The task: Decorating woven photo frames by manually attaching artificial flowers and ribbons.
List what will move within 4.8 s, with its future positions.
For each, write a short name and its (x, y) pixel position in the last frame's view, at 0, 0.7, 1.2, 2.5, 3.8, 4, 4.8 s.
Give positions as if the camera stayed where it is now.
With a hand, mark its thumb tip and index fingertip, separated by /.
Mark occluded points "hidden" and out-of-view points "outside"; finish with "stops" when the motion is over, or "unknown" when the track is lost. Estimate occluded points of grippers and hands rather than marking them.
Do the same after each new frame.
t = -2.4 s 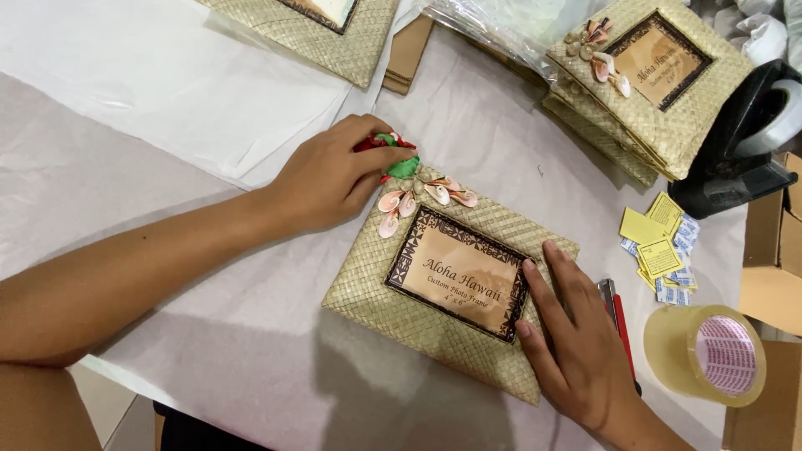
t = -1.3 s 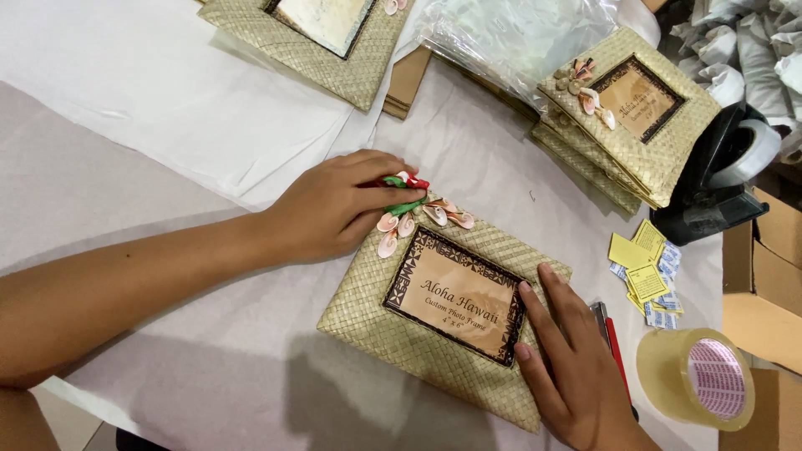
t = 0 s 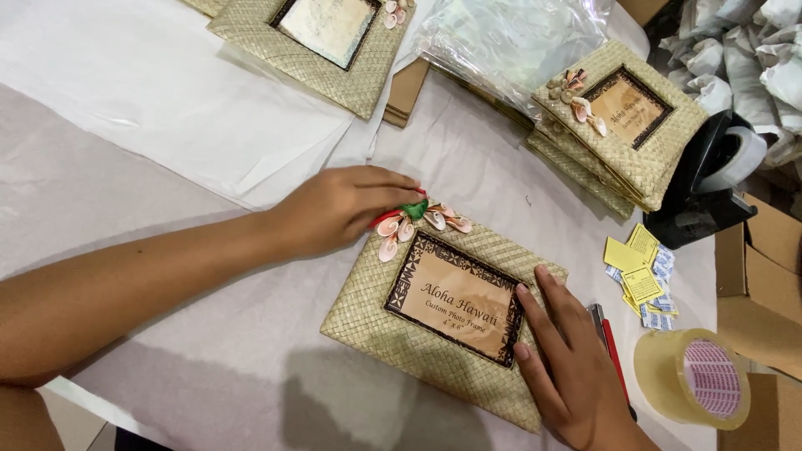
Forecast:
red and green multicolored cloth: (409, 207) (398, 194) (408, 203) (407, 202) (409, 208) (407, 199) (407, 207)
left hand: (394, 210)/(422, 197) (389, 186)/(407, 177) (398, 208)/(420, 192) (395, 209)/(418, 198) (400, 221)/(421, 198) (394, 208)/(416, 191) (392, 213)/(418, 198)

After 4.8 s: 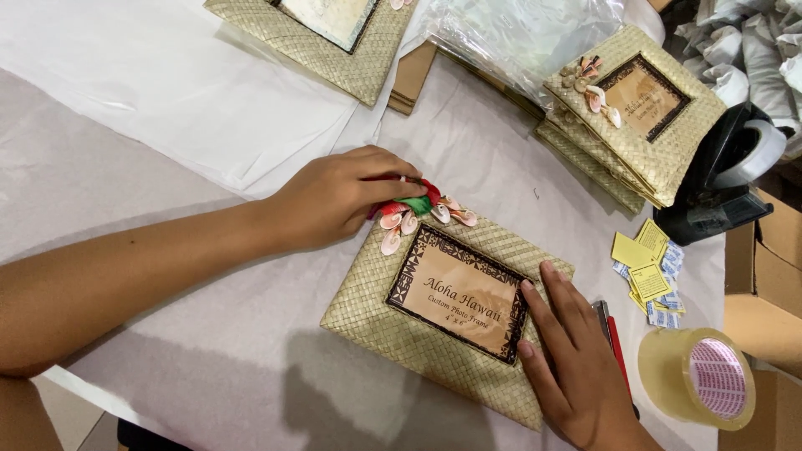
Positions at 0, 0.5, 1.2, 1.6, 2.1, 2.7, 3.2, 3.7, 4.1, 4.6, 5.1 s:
red and green multicolored cloth: (412, 199) (417, 198) (411, 189) (418, 204) (405, 186) (412, 198) (400, 183) (402, 193) (406, 189) (407, 193) (398, 177)
left hand: (397, 205)/(424, 190) (406, 200)/(427, 185) (386, 199)/(417, 176) (391, 212)/(431, 196) (380, 191)/(414, 172) (386, 197)/(423, 191) (390, 183)/(406, 172) (402, 193)/(419, 171) (408, 206)/(423, 202) (401, 194)/(419, 194) (395, 175)/(403, 165)

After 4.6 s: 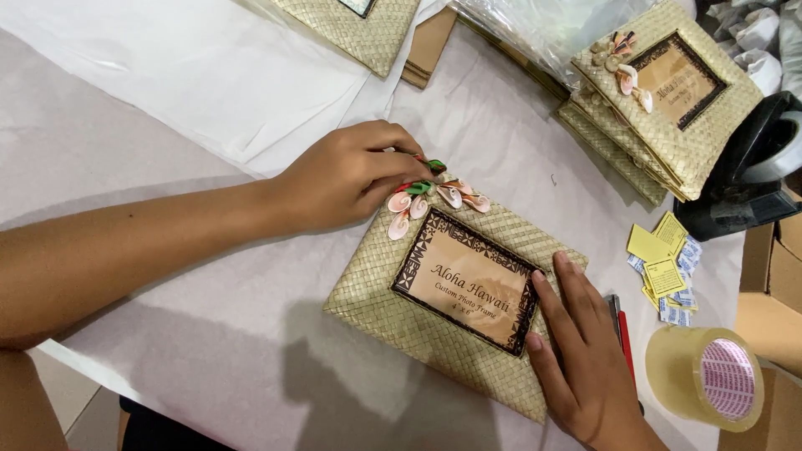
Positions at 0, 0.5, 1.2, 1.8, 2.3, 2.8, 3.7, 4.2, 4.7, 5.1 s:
red and green multicolored cloth: (421, 175) (413, 158) (420, 168) (436, 147) (445, 171) (428, 149) (429, 185) (429, 158) (425, 169) (415, 159)
left hand: (414, 176)/(433, 177) (410, 155)/(419, 145) (410, 168)/(426, 170) (428, 138)/(461, 107) (430, 160)/(443, 180) (411, 125)/(428, 145) (416, 160)/(434, 183) (410, 133)/(432, 147) (434, 168)/(453, 167) (438, 175)/(445, 172)

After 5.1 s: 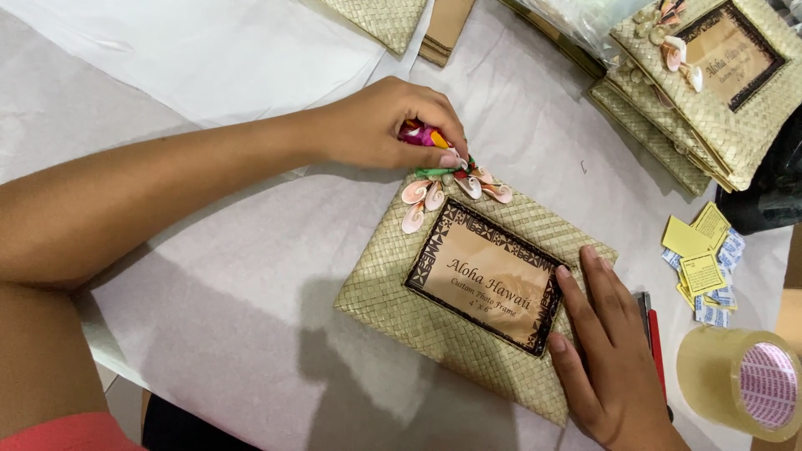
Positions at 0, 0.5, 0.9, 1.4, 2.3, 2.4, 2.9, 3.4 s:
red and green multicolored cloth: (432, 147) (433, 127) (435, 139) (430, 140) (425, 121) (426, 118) (426, 133) (432, 165)
left hand: (457, 164)/(464, 161) (455, 133)/(461, 126) (443, 127)/(451, 156) (459, 176)/(459, 164) (457, 137)/(453, 136) (462, 135)/(455, 132) (470, 162)/(460, 157) (470, 176)/(463, 179)

